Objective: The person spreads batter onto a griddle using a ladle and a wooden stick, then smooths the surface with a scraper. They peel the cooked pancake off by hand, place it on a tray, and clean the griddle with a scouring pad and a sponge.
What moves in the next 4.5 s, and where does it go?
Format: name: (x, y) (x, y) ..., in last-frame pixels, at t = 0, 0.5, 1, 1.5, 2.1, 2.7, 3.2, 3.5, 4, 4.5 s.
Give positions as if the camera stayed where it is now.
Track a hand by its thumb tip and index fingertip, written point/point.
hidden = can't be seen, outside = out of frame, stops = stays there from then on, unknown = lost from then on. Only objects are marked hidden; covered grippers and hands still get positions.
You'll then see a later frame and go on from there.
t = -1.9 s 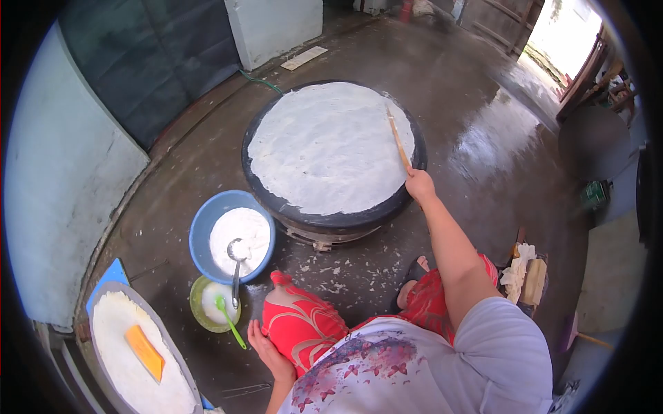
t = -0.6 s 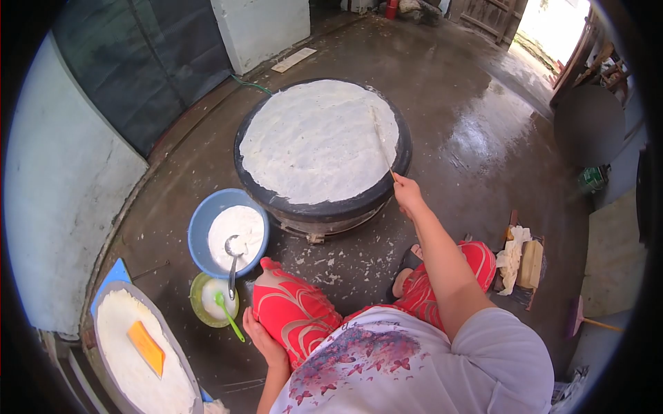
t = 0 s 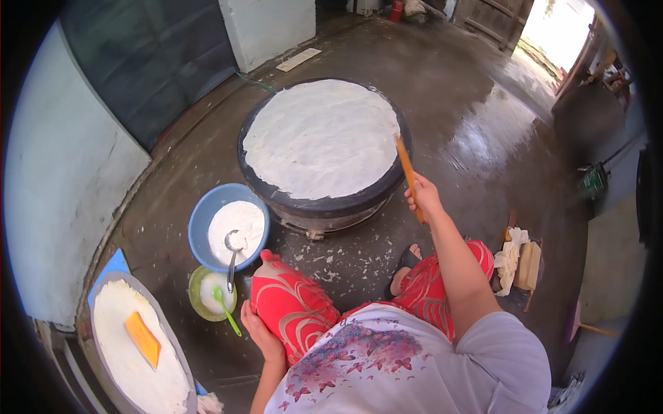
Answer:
long wooden stick: (408, 174) (325, 188) (235, 263) (228, 278) (228, 279) (224, 264) (231, 282) (244, 266) (255, 221) (246, 228)
green plastic brush: (227, 312) (227, 312) (218, 303) (228, 308) (218, 307) (214, 309) (226, 305) (216, 303) (223, 302) (223, 302)
left hand: (256, 317)/(252, 302) (239, 318)/(227, 312) (240, 315)/(225, 315) (235, 320)/(239, 320) (230, 318)/(236, 317) (225, 322)/(228, 325) (236, 319)/(243, 319) (229, 314)/(236, 315) (197, 315)/(181, 308) (158, 335)/(150, 346)
right hand: (415, 183)/(408, 175) (355, 220)/(349, 201) (247, 260)/(236, 251) (232, 267)/(227, 267) (234, 267)/(226, 268) (225, 259)/(221, 262) (234, 271)/(233, 272) (242, 260)/(242, 262) (267, 246)/(264, 228) (338, 252)/(335, 244)

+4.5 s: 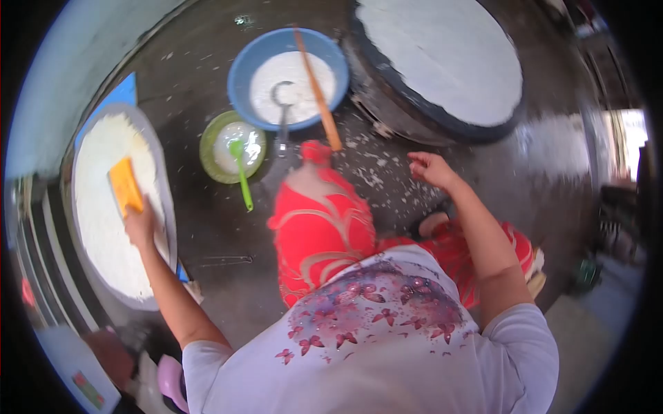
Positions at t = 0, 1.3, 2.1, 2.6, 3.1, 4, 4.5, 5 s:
orange scraper with metal blade: (125, 186) (524, 121) (524, 39) outside outside (533, 92) (473, 142) (451, 167)
large thin pancake: (443, 54) (443, 54) (443, 54) (443, 54) (443, 54) (443, 54) (443, 54) (450, 41)
left hand: (148, 195)/(133, 207) (328, 175)/(328, 126) (374, 96)/(348, 75) (363, 68)/(338, 62) (351, 76)/(324, 72) (338, 172)/(328, 145) (367, 171)/(368, 137) (456, 108)/(472, 91)
right hand: (413, 167)/(411, 156) (529, 126)/(534, 121) (533, 44)/(540, 38) outside outside (538, 99)/(543, 99) (472, 153)/(488, 142) (462, 186)/(460, 172)

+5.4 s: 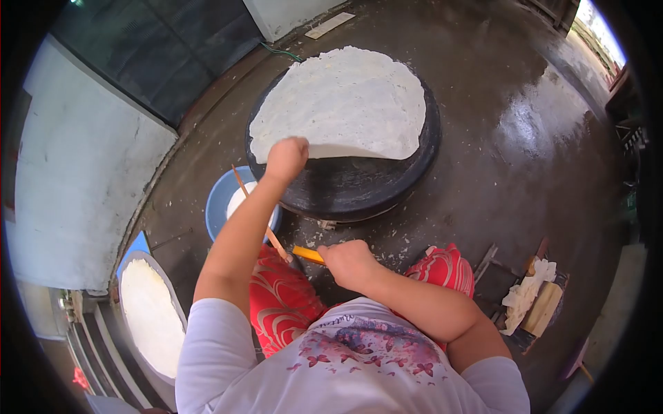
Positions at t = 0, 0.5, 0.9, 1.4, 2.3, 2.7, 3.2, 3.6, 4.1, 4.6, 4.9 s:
orange scraper with metal blade: (309, 255) (307, 254) (306, 259) (304, 260) (321, 244) (245, 173) (104, 268) (180, 319) (190, 255) (155, 326) (163, 345)
large thin pancake: (340, 107) (344, 96) (334, 119) (334, 121) (246, 158) (175, 188) (95, 246) (157, 318) (164, 317) (155, 314) (155, 314)
left hand: (306, 150)/(307, 149) (306, 125)/(306, 121) (292, 184)/(295, 174) (287, 158)/(283, 160) (168, 136)/(170, 133) (78, 211)/(80, 203) (68, 318)/(61, 311) (176, 378)/(167, 371) (183, 374)/(178, 367) (171, 339)/(171, 332) (169, 347)/(172, 345)
right hand: (338, 268)/(330, 256) (337, 265)/(330, 254) (332, 267)/(331, 261) (336, 271)/(329, 263) (341, 204)/(338, 189) (236, 119)/(224, 104) (73, 239)/(65, 237) (154, 294)/(139, 290) (167, 237)/(176, 237) (156, 323)/(162, 317) (184, 293)/(188, 287)

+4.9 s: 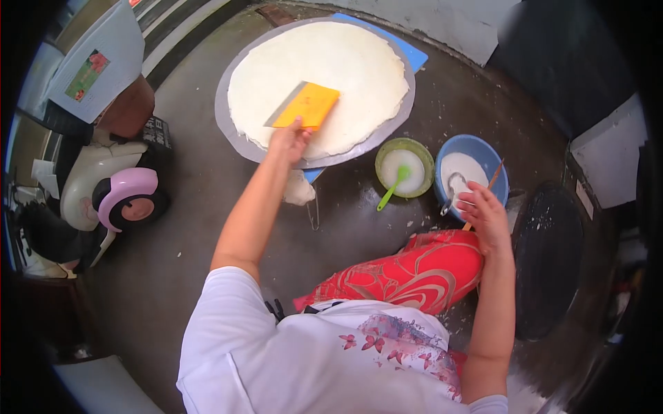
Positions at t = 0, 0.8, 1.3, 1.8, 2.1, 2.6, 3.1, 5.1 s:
gray steel scouring pad: hidden outside outside outside (536, 385) (551, 288) (583, 223) hidden
left hand: (305, 117)/(307, 120) (454, 231)/(461, 215) (485, 247)/(494, 233) (491, 248)/(503, 240) (496, 264)/(512, 258) (487, 252)/(500, 243) (502, 248)/(506, 235) unknown
right hand: (478, 191)/(471, 185) (499, 402)/(503, 401) outside outside (531, 387)/(531, 388) (516, 288)/(525, 278) (567, 236)/(570, 231) unknown

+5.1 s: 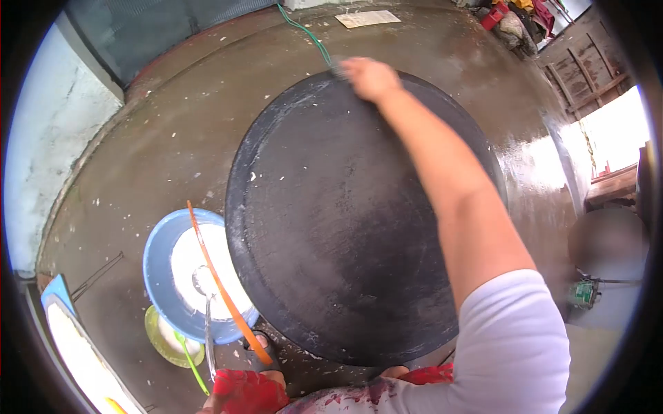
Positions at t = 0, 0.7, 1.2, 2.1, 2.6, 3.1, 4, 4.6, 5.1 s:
gray steel scouring pad: hidden (496, 176) (438, 323) (434, 351) (532, 384) (526, 387) hidden hidden hidden
tan rectangular sponge: (507, 399) (507, 399) (507, 399) (507, 399) (507, 399) (507, 399) (533, 382) (503, 217) (383, 69)

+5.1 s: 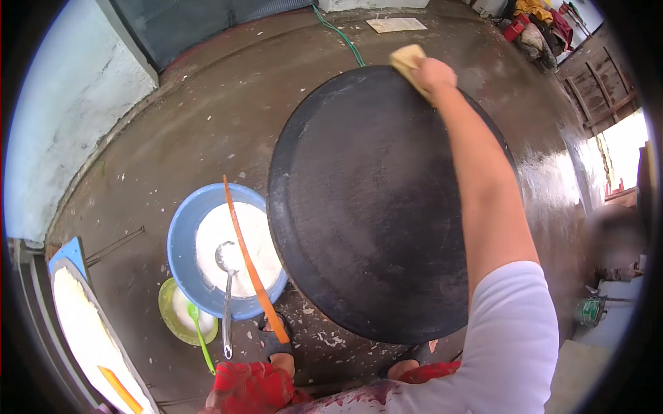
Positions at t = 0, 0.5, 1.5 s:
tan rectangular sponge: (414, 69) (337, 330) (468, 205)
right hand: (417, 73)/(421, 68) (354, 350)/(330, 340) (483, 230)/(484, 215)

